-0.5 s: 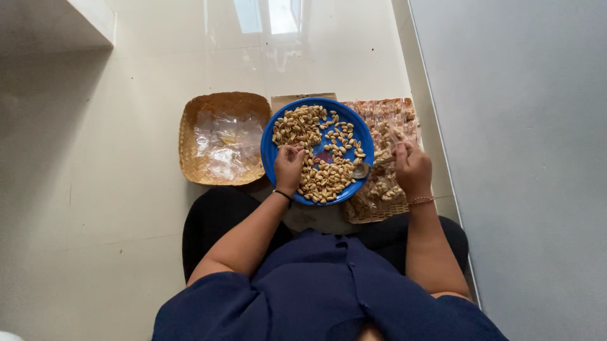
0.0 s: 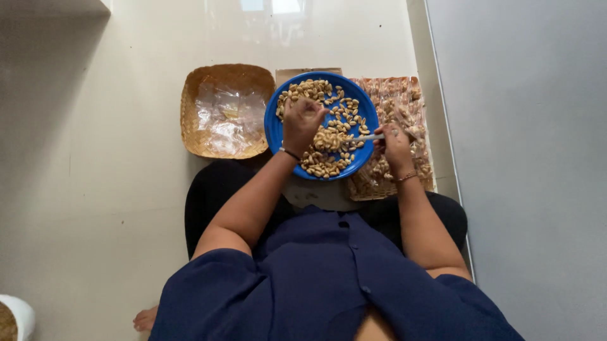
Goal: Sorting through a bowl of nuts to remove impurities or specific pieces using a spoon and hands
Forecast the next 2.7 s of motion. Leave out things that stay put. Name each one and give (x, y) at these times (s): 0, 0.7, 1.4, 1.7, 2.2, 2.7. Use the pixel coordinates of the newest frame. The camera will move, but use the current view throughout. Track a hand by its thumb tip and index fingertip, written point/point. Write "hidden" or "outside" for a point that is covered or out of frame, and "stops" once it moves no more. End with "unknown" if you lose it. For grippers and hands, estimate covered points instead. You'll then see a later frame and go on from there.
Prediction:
metal spoon: (365, 138) (376, 96) (366, 93) (355, 102) (373, 93) (349, 116)
small clear plastic bag: (309, 107) (325, 108) (329, 106) (328, 108) (313, 114) (302, 119)
left hand: (331, 110)/(316, 113) (333, 108)/(323, 116) (343, 111)/(332, 105) (339, 108)/(331, 111) (324, 112)/(313, 116) (310, 114)/(299, 119)
right hand: (386, 124)/(378, 131) (411, 70)/(400, 84) (387, 72)/(386, 82) (375, 85)/(375, 93) (408, 76)/(402, 86) (372, 105)/(362, 110)

